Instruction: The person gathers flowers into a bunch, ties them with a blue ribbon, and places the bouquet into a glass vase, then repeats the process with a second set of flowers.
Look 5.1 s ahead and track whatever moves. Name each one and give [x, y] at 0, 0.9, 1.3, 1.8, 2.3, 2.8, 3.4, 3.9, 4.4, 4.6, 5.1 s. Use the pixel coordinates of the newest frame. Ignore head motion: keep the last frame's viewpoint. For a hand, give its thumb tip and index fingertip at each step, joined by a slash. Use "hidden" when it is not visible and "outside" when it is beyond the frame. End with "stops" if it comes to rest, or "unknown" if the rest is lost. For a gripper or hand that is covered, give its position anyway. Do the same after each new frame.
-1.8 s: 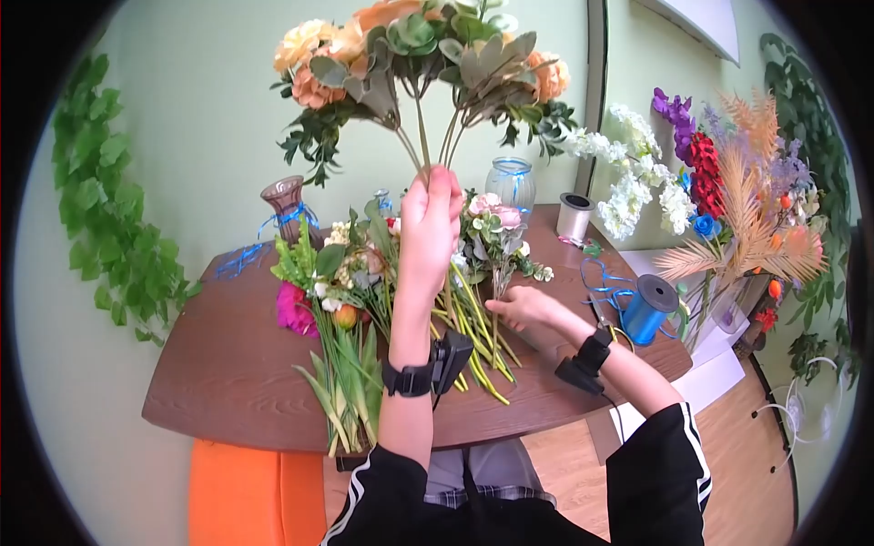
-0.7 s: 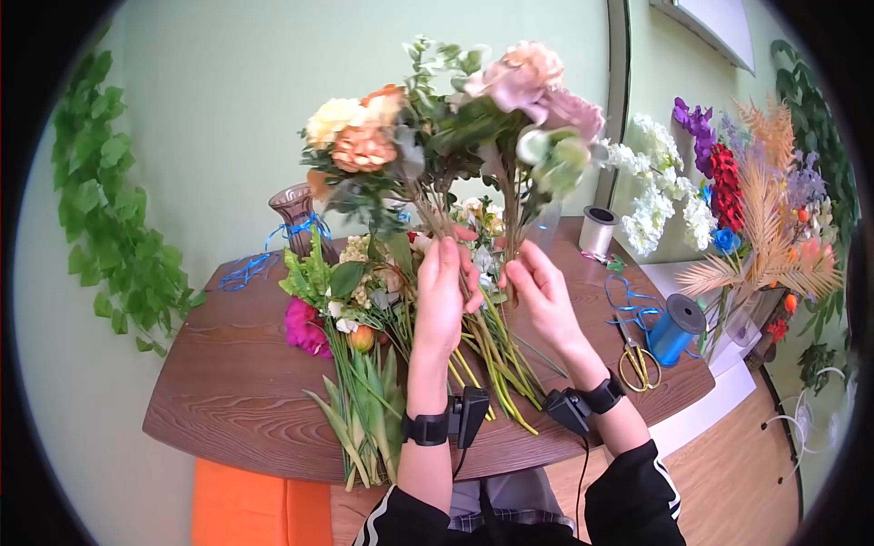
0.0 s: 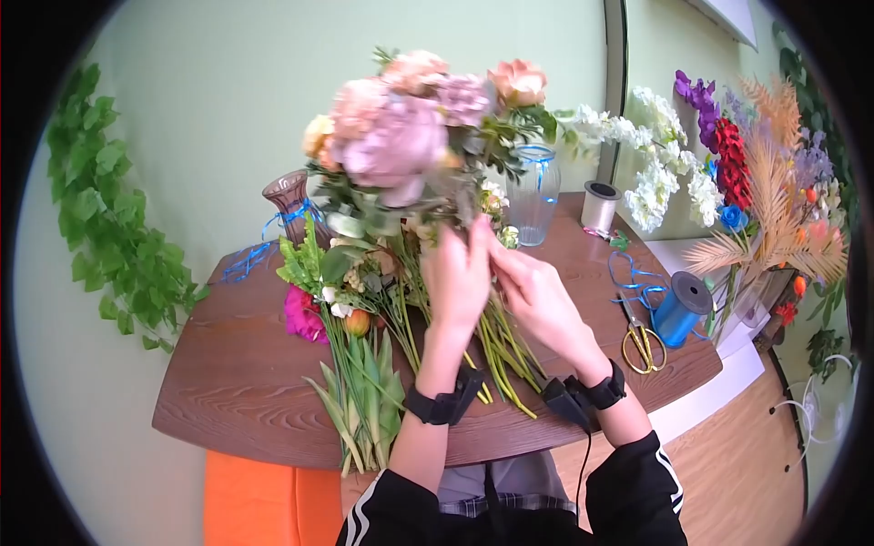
bouquet of mixed artificial flowers: [423, 150] [343, 179] [395, 172] [436, 167] [373, 185] [352, 192] [444, 177] [388, 179] [335, 198] [335, 197] [328, 202]
left hand: [483, 218]/[469, 228] [438, 238]/[427, 248] [465, 240]/[461, 234] [482, 249]/[476, 249] [438, 235]/[462, 273] [426, 234]/[455, 270] [493, 254]/[499, 274] [450, 236]/[463, 267] [400, 230]/[430, 268] [404, 228]/[431, 269] [404, 231]/[426, 263]
right hand: [504, 270]/[492, 250] [503, 256]/[498, 253] [497, 266]/[508, 267] [491, 279]/[492, 273] [486, 298]/[496, 296] [529, 231]/[515, 230] [512, 260]/[508, 248] [498, 291]/[506, 279] [510, 304]/[520, 310] [499, 295]/[510, 307] [528, 231]/[519, 230]

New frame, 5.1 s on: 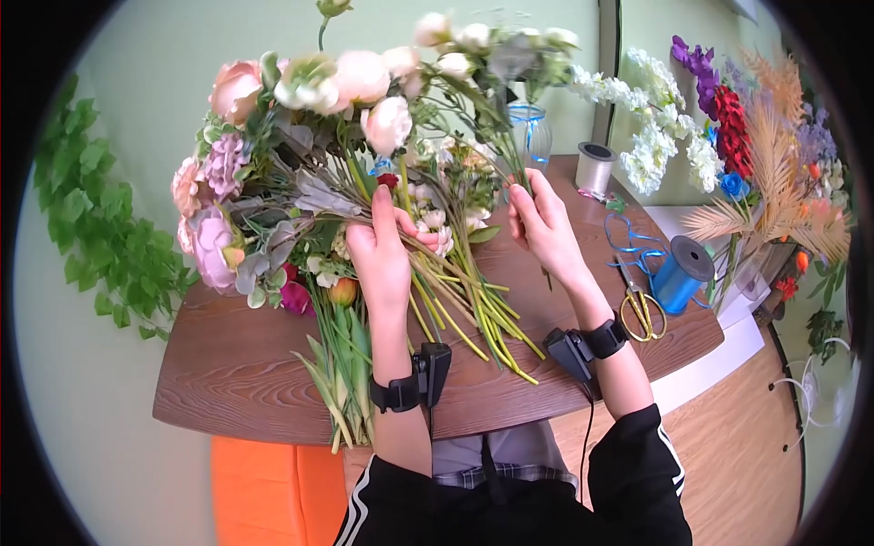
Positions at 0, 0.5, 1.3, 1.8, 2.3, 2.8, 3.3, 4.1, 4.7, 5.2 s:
bouquet of mixed artificial flowers: [298, 167] [302, 169] [408, 139] [345, 138] [335, 140] [353, 130] [430, 119] [322, 147] [321, 149] [365, 130]
left hand: [378, 191]/[405, 224] [382, 188]/[418, 219] [476, 214]/[460, 207] [420, 190]/[424, 213] [411, 192]/[397, 189] [428, 202]/[424, 199] [476, 215]/[474, 214] [400, 195]/[404, 208] [405, 193]/[405, 185] [434, 200]/[425, 193]
right hand: [514, 187]/[505, 187] [568, 170]/[531, 164] [472, 237]/[465, 209] [472, 243]/[475, 229] [460, 300]/[465, 291] [498, 196]/[496, 194] [491, 210]/[492, 203] [472, 221]/[469, 230] [457, 213]/[440, 199] [440, 244]/[431, 224]

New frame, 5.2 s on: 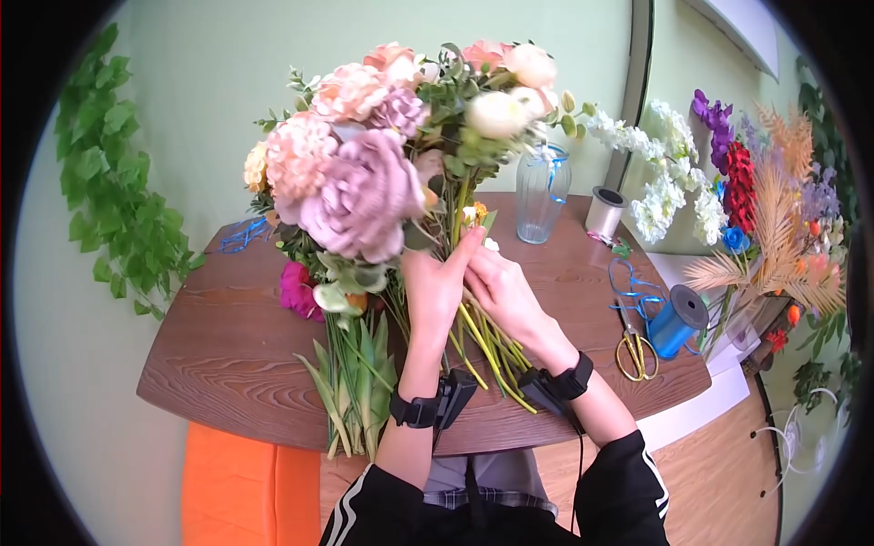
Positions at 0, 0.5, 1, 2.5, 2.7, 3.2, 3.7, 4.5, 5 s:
bouquet of mixed artificial flowers: [410, 150] [342, 169] [357, 158] [435, 150] [454, 150] [371, 163] [343, 174] [359, 176] [408, 178]
left hand: [466, 229]/[456, 220] [412, 213]/[400, 213] [433, 215]/[414, 208] [478, 226]/[479, 216] [491, 231]/[494, 229] [454, 227]/[432, 219] [436, 221]/[411, 215] [446, 223]/[439, 222] [477, 239]/[463, 226]
right hand: [464, 271]/[458, 251] [483, 294]/[516, 292] [486, 291]/[499, 290] [507, 226]/[495, 198] [510, 225]/[499, 216] [488, 249]/[490, 254] [477, 298]/[477, 296] [539, 209]/[520, 188] [476, 260]/[469, 242]

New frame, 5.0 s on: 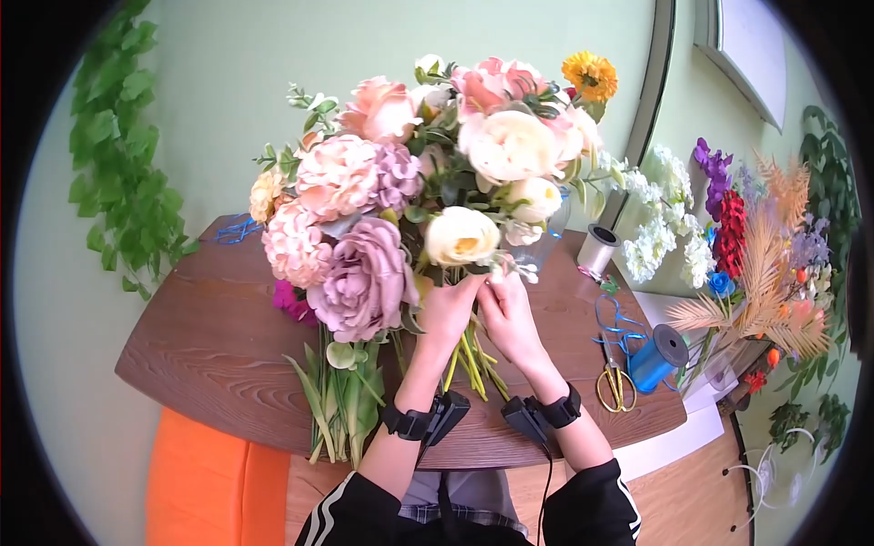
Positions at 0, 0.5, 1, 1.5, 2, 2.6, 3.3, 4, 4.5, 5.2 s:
bouquet of mixed artificial flowers: [423, 198] [374, 210] [304, 214] [293, 218] [306, 218] [361, 199] [378, 178] [284, 206] [292, 207] [391, 164]
left hand: [481, 264]/[469, 251] [438, 255]/[421, 244] [404, 234]/[365, 227] [393, 234]/[356, 229] [405, 236]/[364, 225] [435, 238]/[417, 227] [458, 253]/[421, 215] [381, 239]/[339, 218] [393, 239]/[348, 216] [487, 211]/[470, 216]
right hand: [478, 285]/[473, 267] [484, 283]/[476, 272] [442, 318]/[458, 326] [449, 303]/[451, 304] [487, 235]/[499, 222] [458, 244]/[454, 224] [438, 283]/[449, 259] [452, 316]/[474, 326] [503, 232]/[491, 241] [493, 231]/[488, 233]

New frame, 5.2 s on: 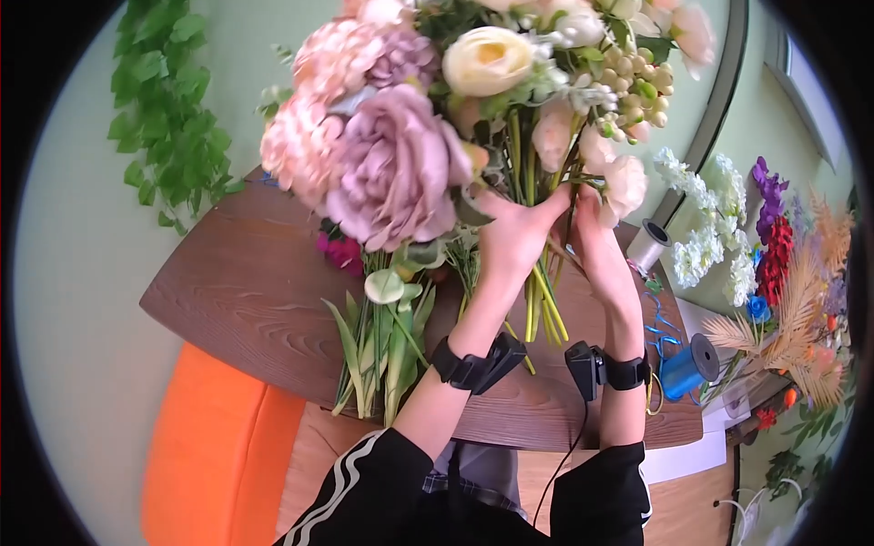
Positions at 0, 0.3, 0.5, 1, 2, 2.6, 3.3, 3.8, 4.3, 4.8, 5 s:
bouquet of mixed artificial flowers: [471, 116] [495, 109] [488, 117] [513, 127] [532, 153] [553, 158] [565, 180] [555, 230] [557, 245] [574, 255] [571, 255]
piece of blue ribbon: [662, 332] [662, 332] [662, 332] [662, 332] [664, 321] [634, 336] [602, 353] [548, 304] [581, 296] [647, 340] [608, 367]
left hand: [567, 180]/[546, 183] [587, 189]/[558, 149] [561, 189]/[542, 164] [561, 206]/[540, 177] [568, 234]/[554, 209] [604, 255]/[588, 230] [595, 261]/[580, 247] [544, 282]/[529, 305] [588, 291]/[615, 291] [625, 350]/[648, 343] [613, 340]/[643, 339]
right hand: [567, 202]/[560, 203] [535, 240]/[563, 185] [520, 238]/[542, 220] [663, 244]/[661, 244] [641, 246]/[640, 251] [614, 266]/[589, 258] [580, 291]/[580, 266] [563, 314]/[561, 310] [558, 331]/[557, 317] [582, 347]/[573, 331] [569, 358]/[567, 334]

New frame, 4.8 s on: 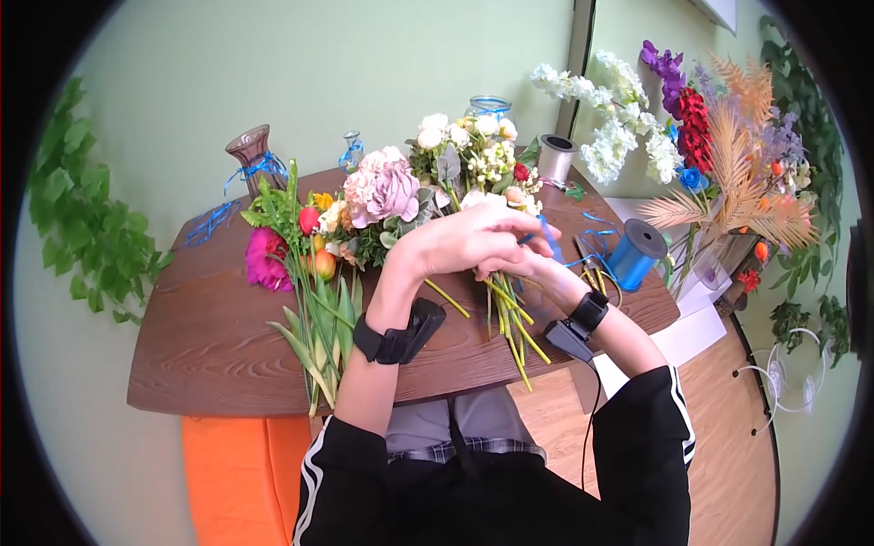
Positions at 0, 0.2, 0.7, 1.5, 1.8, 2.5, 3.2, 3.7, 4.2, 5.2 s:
bouquet of mixed artificial flowers: [448, 188] [448, 190] [446, 192] [446, 203] stops
piece of blue ribbon: [544, 235] [522, 275] [445, 231] [450, 238] [454, 237] [496, 224] [523, 238] [497, 261] [510, 255] [514, 258]
left hand: [523, 252]/[551, 238] [516, 249]/[550, 238] [539, 251]/[554, 226] [508, 245]/[516, 223] [508, 242]/[514, 222] [513, 241]/[519, 206] [519, 246]/[515, 193] [485, 262]/[496, 256] [491, 251]/[503, 239] [508, 261]/[505, 244]
right hand: [498, 268]/[486, 258] [493, 284]/[484, 263] [530, 258]/[502, 249] [490, 280]/[501, 265] [521, 260]/[525, 267] [578, 229]/[552, 221] [523, 235]/[516, 231] [518, 251]/[518, 249] [511, 256]/[504, 260] [513, 249]/[500, 252]

